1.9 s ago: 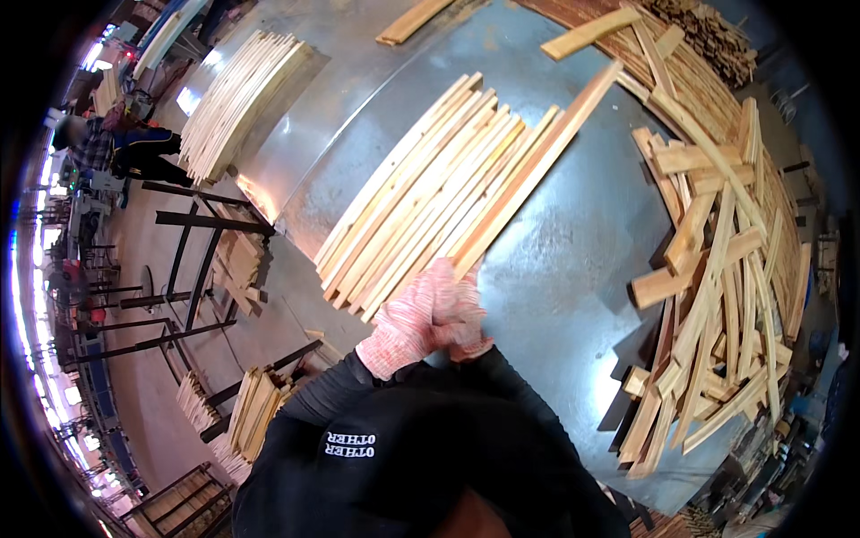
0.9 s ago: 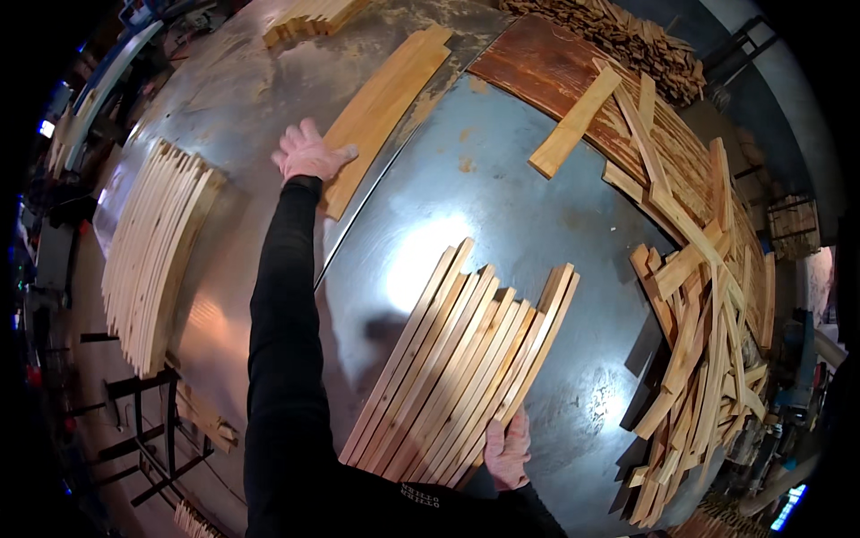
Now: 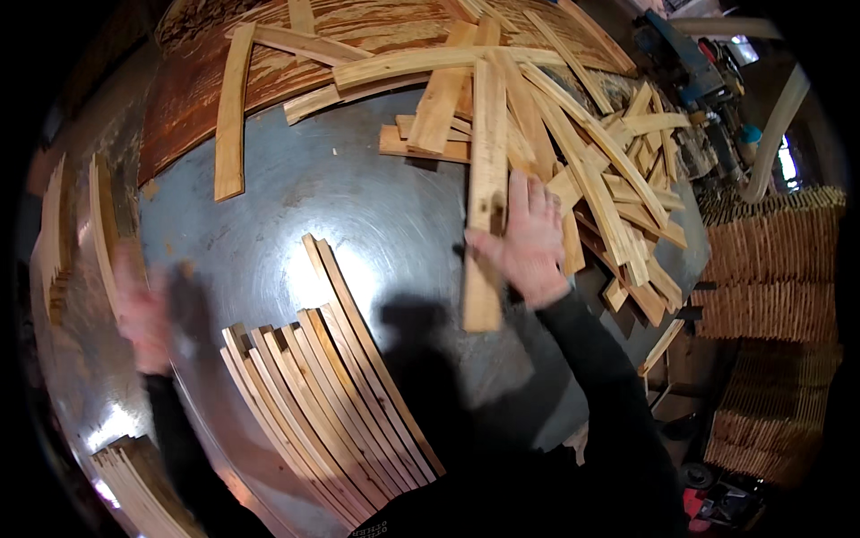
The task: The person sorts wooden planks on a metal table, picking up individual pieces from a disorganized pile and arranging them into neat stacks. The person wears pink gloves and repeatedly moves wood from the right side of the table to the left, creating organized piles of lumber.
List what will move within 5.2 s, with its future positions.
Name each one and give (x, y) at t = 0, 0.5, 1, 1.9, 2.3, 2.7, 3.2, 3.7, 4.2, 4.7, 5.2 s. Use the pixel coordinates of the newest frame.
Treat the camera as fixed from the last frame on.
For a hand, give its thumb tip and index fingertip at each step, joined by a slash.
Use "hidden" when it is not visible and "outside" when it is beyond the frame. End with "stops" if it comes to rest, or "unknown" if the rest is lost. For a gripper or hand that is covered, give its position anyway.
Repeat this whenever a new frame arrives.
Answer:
bundle of pale planks: (329, 397) (329, 397) (329, 397) (339, 453) (354, 399) (320, 398) (306, 397) (325, 435) (240, 502) (243, 523) (248, 513)
pale plank with dark knots: (486, 195) (486, 199) (480, 249) (393, 420) hidden hidden hidden hidden hidden hidden hidden
smooth pale plank: (531, 141) (531, 141) (599, 286) (416, 380) (423, 361) hidden hidden hidden hidden hidden hidden
left hand: (174, 274)/(147, 250) (444, 363)/(412, 340) (499, 340)/(493, 297) (400, 489)/(351, 510) (289, 415)/(247, 397) (223, 465)/(185, 396) (247, 488)/(241, 442) (318, 494)/(279, 477) outside/(214, 533) outside outside
right hand: (469, 251)/(503, 194) (494, 272)/(515, 227) (619, 356)/(593, 330) (489, 463)/(477, 435) (381, 350)/(386, 308) (398, 349)/(353, 309) (392, 402)/(358, 323) (385, 455)/(378, 387) (281, 535)/(280, 482) (179, 479)/(171, 448) (163, 428)/(142, 397)

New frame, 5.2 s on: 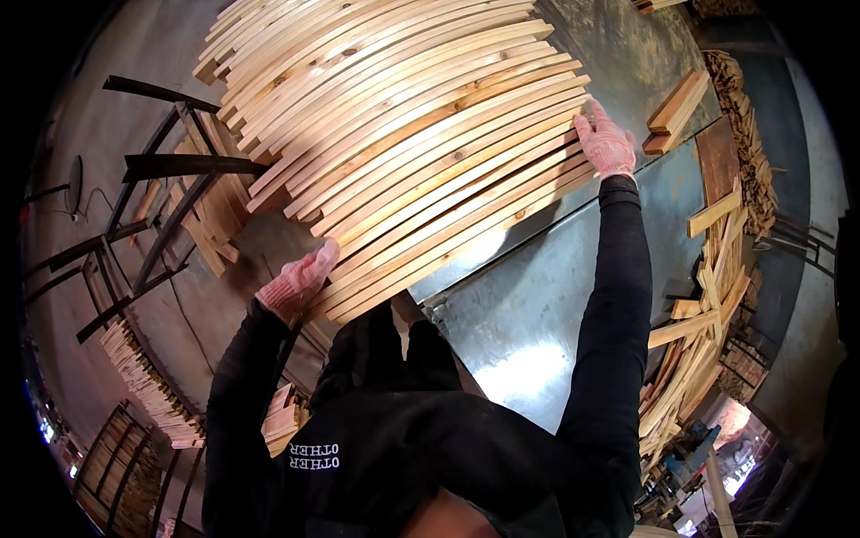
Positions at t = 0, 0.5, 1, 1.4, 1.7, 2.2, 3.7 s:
bundle of pale planks: (437, 182) (447, 208) (432, 159) (408, 120) (394, 63) (437, 80) (437, 80)
brown-faced plank: (450, 199) (370, 212) (195, 173) (275, 30) (405, 38) (438, 68) (438, 68)
left hand: (330, 262)/(334, 251) (139, 330)/(163, 268) (217, 240)/(190, 201) (253, 120)/(254, 100) (358, 74)/(354, 57) (404, 137)/(401, 81) (605, 354)/(604, 370)
right hand: (574, 118)/(595, 101) (624, 157)/(624, 135) (429, 230)/(466, 217) (403, 180)/(448, 170) (393, 122)/(427, 118) (548, 284)/(565, 280) (605, 435)/(605, 413)

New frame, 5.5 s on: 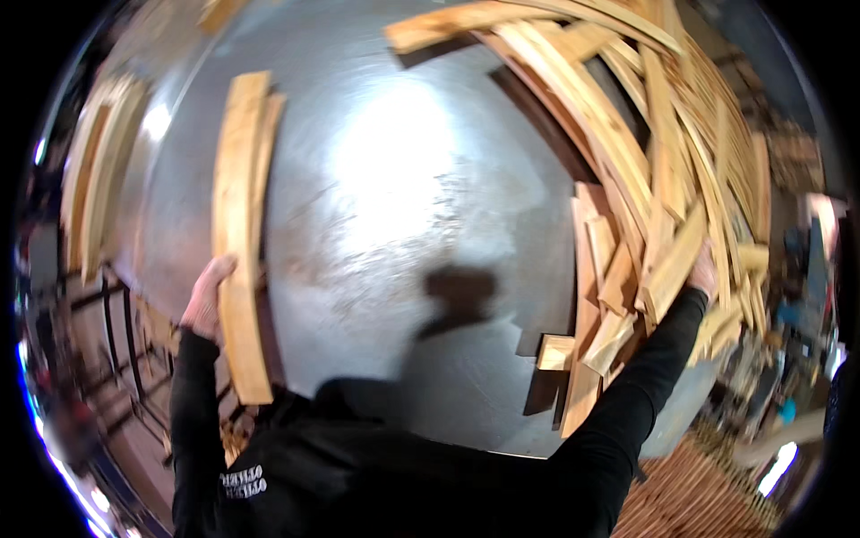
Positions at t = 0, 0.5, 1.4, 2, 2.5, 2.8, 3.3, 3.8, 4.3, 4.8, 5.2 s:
reddish tan plank: (266, 202) (284, 172) (263, 200) (251, 202) (400, 110) (397, 157) (217, 162) (231, 155) (184, 122) (203, 127) (163, 165)
plank with dark grain streak: (239, 229) (259, 213) (230, 203) (205, 200) (273, 54) outside stops
light tan plank: hidden hidden (208, 205) (167, 165) (177, 167) (177, 167) (192, 183) (209, 208) (179, 131) (202, 130) (169, 169)
cream-colored plank: hidden hidden (273, 215) (273, 215) (273, 215) (273, 215) (273, 215) (212, 170) (181, 138) (199, 132) (179, 172)
yellowish knotty plank: hidden hidden (343, 74) (343, 74) (343, 74) (343, 74) (343, 74) (343, 74) (366, 76) (233, 43) (135, 121)
left hand: (228, 258)/(256, 265) (250, 228)/(278, 233) (237, 226)/(254, 208) (192, 228)/(189, 200) (240, 151)/(251, 131) (266, 83)/(242, 48) (219, 151)/(237, 153) (227, 178)/(246, 170) (179, 168)/(172, 143) (192, 183)/(179, 146) (128, 160)/(129, 123)
right hand: (707, 239)/(705, 253) (647, 278)/(663, 275) (227, 297)/(250, 277) (226, 283)/(229, 271) (293, 275)/(310, 259) (299, 276)/(312, 266) (218, 265)/(250, 220) (216, 238)/(241, 201) (327, 104)/(395, 89) (311, 215)/(316, 142) (232, 100)/(212, 47)

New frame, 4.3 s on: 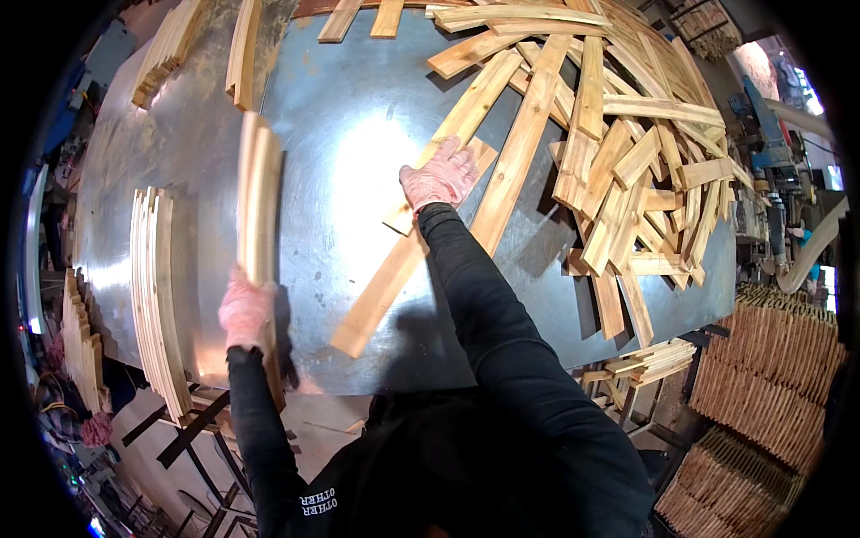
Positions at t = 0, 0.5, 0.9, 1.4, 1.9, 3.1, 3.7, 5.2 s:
reddish tan plank: (251, 242) (294, 233) (286, 279) (286, 279) (286, 279) (286, 279) (286, 279) hidden
light tan plank: (261, 249) (300, 234) (294, 280) (294, 280) (294, 280) (294, 280) (294, 280) hidden
cream-colored plank: (270, 253) (305, 234) (303, 280) (303, 280) (303, 280) (303, 280) (303, 280) hidden
yellowish knotty plank: (457, 134) (427, 121) (305, 212) (218, 280) stops
broad tan plank: (407, 256) (407, 256) (407, 256) (407, 256) (408, 279) (234, 250) (231, 283) (231, 283)
orange knotty plank: (520, 145) (520, 145) (520, 145) (515, 158) (521, 159) (452, 234) (417, 244) (359, 268)
left hand: (276, 286)/(245, 269) (311, 288)/(269, 262) (249, 286)/(219, 251) (272, 306)/(245, 287) (387, 332)/(415, 321) (244, 355)/(210, 332) (261, 347)/(213, 329) (478, 280)/(494, 282)
right hand: (408, 169)/(461, 139) (489, 241)/(505, 183) (416, 173)/(431, 124) (500, 212)/(531, 170) (528, 205)/(542, 181) (458, 303)/(466, 281) (419, 305)/(429, 282) (567, 310)/(601, 271)

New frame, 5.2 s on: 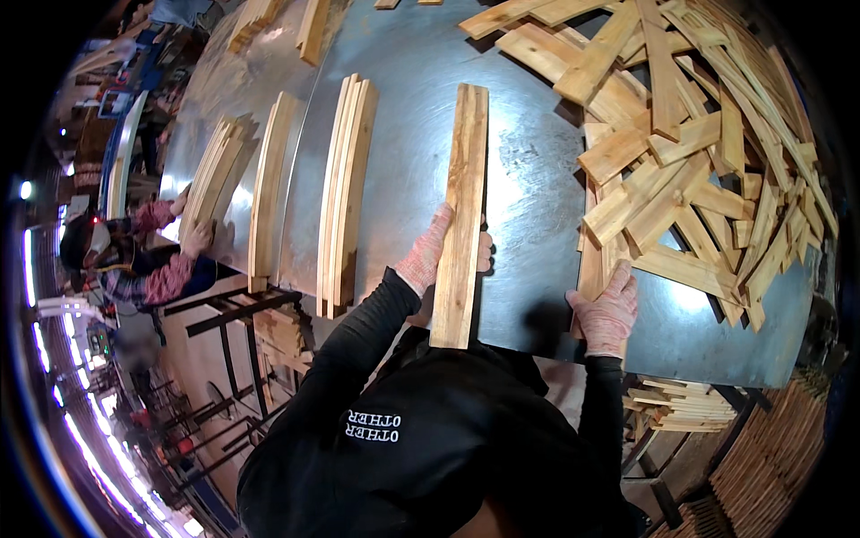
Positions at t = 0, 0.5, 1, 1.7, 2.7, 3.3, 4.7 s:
pale mottled plank: (461, 215) (432, 116) (525, 179) (451, 188) (470, 178) (409, 177) (320, 34)
reddish brown plank: (591, 249) (575, 255) (486, 167) hidden (455, 184) (458, 191) (460, 150)
pale knotty plank: (611, 249) (591, 278) (531, 222) hidden (463, 183) (474, 169) (481, 105)
left hand: (455, 215)/(483, 227) (435, 202)/(453, 197) (467, 156)/(478, 161) (457, 242)/(458, 236) (459, 228)/(457, 215) (404, 237)/(441, 238) (323, 81)/(320, 86)
right hand: (580, 294)/(629, 262) (568, 366)/(605, 334) (530, 260)/(516, 237) (503, 260)/(509, 227) (474, 192)/(485, 181) (472, 193)/(469, 190) (501, 182)/(483, 183)

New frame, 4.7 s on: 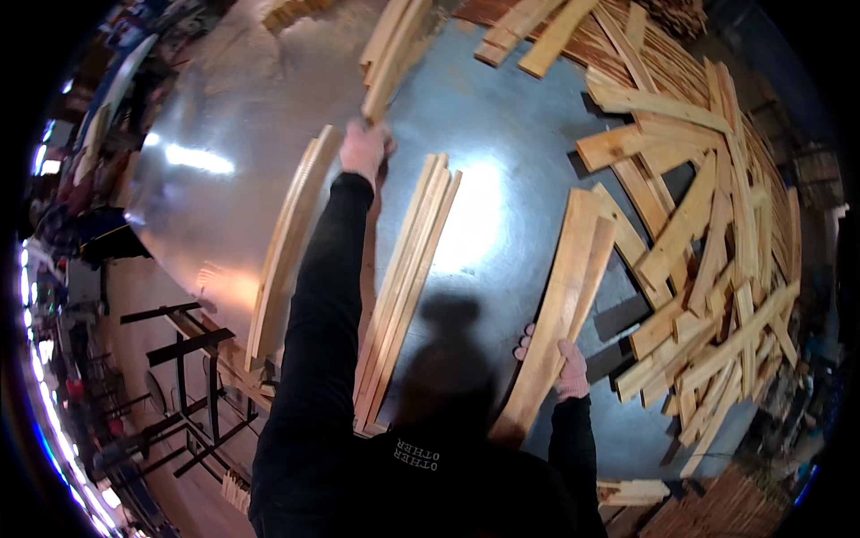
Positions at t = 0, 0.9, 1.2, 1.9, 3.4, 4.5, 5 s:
reddish brown plank: (548, 316) (537, 340) (528, 321) (406, 273) (412, 300) stops
pale knotty plank: (589, 282) (508, 313) (467, 286) (395, 268) (402, 297) stops
smooth pinkish plank: hidden hidden hidden (701, 208) (611, 252) (497, 284) (497, 337)
slim pale plank: hidden hidden hidden hidden (724, 177) (520, 293) (513, 347)
golden brown plank: hidden hidden hidden (734, 360) (734, 360) (659, 454) (565, 376)
left hand: (386, 133)/(377, 134) (490, 403)/(497, 383) (445, 398)/(429, 378) (387, 390)/(337, 357) (624, 306)/(624, 298) (493, 379)/(473, 356) (483, 401)/(481, 374)
right hand: (563, 342)/(535, 323) (553, 358)/(526, 350) (544, 338)/(519, 333) (457, 309)/(471, 287) (713, 238)/(729, 232) (602, 408)/(608, 398) (509, 377)/(537, 343)

